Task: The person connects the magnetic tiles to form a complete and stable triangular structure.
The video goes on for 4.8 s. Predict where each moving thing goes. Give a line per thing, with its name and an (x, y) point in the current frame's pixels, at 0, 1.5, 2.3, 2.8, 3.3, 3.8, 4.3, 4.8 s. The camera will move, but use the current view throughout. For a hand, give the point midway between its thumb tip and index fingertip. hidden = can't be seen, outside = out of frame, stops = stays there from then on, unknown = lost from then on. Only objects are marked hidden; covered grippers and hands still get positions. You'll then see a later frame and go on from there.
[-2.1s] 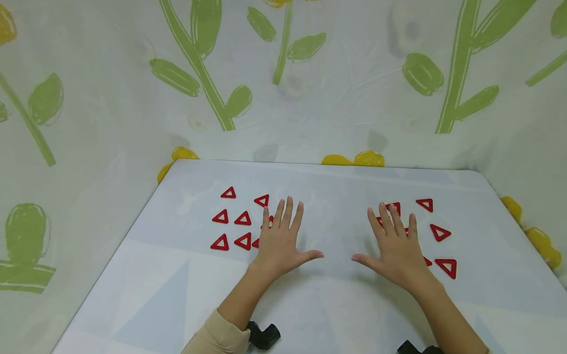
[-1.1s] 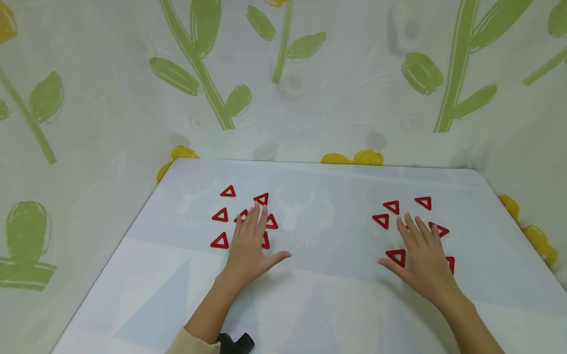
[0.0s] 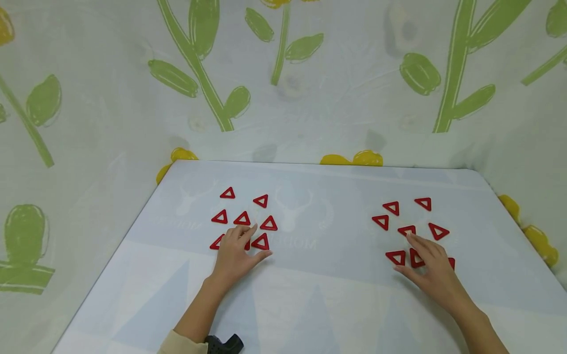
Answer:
red and yellow triangular magnetic tile: (260, 242) (265, 245) (275, 248) (283, 249) (293, 248) (305, 248) (311, 248) (318, 249)
red and yellow triangular magnetic tile: (397, 258) (391, 258) (381, 258) (375, 256) (365, 255) (355, 252) (350, 251) (343, 250)
left hand: (262, 241) (265, 247) (273, 250) (282, 250) (293, 250) (303, 249) (310, 250) (317, 250)
right hand: (401, 254) (393, 262) (383, 261) (377, 260) (367, 257) (357, 254) (351, 253) (345, 252)

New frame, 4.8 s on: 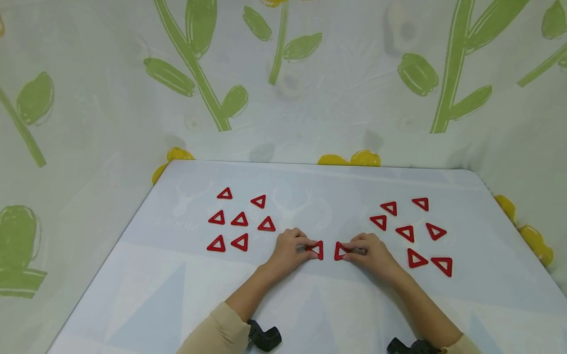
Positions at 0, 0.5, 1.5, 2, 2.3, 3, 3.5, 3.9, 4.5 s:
right hand: (343, 252) (339, 252) (339, 249) (354, 236) (366, 228) (382, 222) (382, 223) (381, 227) (376, 233)

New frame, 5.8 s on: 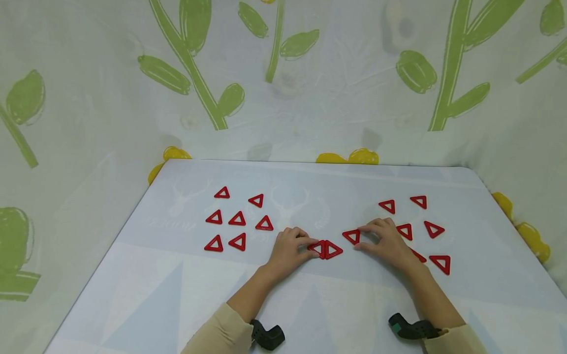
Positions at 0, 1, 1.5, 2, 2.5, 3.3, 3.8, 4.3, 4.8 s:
red and yellow triangular magnetic tile: (353, 236) (341, 241) (338, 239) stops
right hand: (356, 240) (345, 243) (343, 242) (341, 242) (344, 241) (371, 246) (397, 250) (414, 257) (412, 261)

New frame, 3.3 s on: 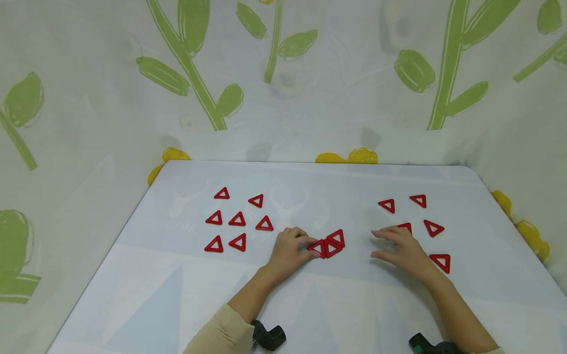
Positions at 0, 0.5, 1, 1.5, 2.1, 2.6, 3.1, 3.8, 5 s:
red and yellow triangular magnetic tile: (415, 255) (415, 255) (415, 255) (414, 257) (402, 259) (391, 257) (378, 256) (361, 259) (343, 259)
right hand: (371, 246) (397, 249) (414, 256) (412, 260) (400, 261) (389, 258) (378, 258) (359, 261) (341, 262)

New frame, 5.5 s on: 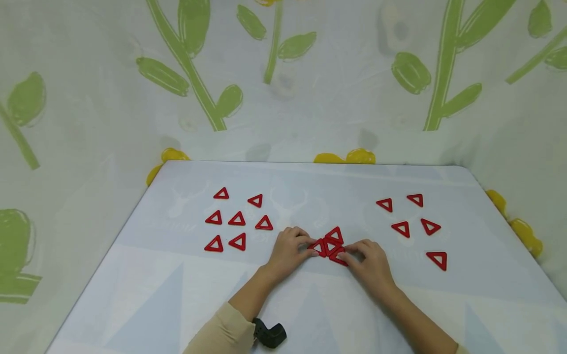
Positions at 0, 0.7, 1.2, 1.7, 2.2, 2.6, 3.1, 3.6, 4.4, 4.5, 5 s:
right hand: (341, 254) (343, 236) (342, 240) (343, 242) (343, 237) (340, 241) (337, 244) (335, 247) (331, 256) (330, 258) (339, 255)

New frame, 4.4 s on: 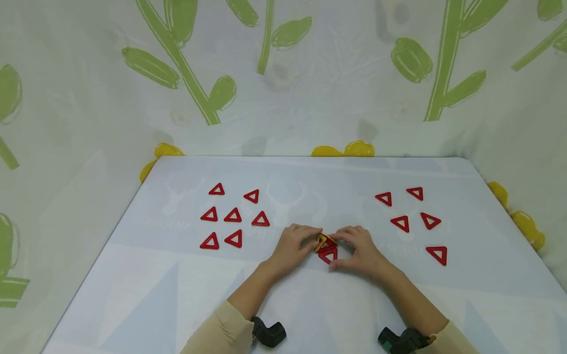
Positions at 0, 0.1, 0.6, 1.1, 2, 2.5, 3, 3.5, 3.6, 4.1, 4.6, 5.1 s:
red and yellow triangular magnetic tile: (321, 242) (320, 244) (322, 248) (323, 248) (324, 248) (323, 244) (322, 237) (322, 227) (322, 223) (320, 206) (319, 195) (318, 184)
red and yellow triangular magnetic tile: (326, 245) (325, 245) (326, 248) (325, 248) (326, 248) (324, 245) (323, 238) (322, 228) (322, 224) (320, 207) (319, 196) (319, 185)
red and yellow triangular magnetic tile: (328, 239) (327, 240) (326, 241) (323, 240) (324, 240) (323, 239) (320, 233) (319, 223) (319, 219) (317, 202) (318, 191) (316, 180)
red and yellow triangular magnetic tile: (329, 256) (330, 256) (337, 251) (338, 248) (332, 245) (329, 242) (327, 234) (326, 224) (325, 220) (323, 203) (323, 192) (322, 182)
left hand: (320, 238) (320, 240) (320, 247) (320, 249) (321, 250) (320, 249) (318, 242) (317, 232) (317, 227) (316, 209) (314, 197) (311, 187)
right hand: (329, 253) (328, 255) (337, 251) (339, 251) (330, 246) (328, 246) (327, 241) (326, 231) (326, 227) (323, 209) (323, 196) (322, 185)

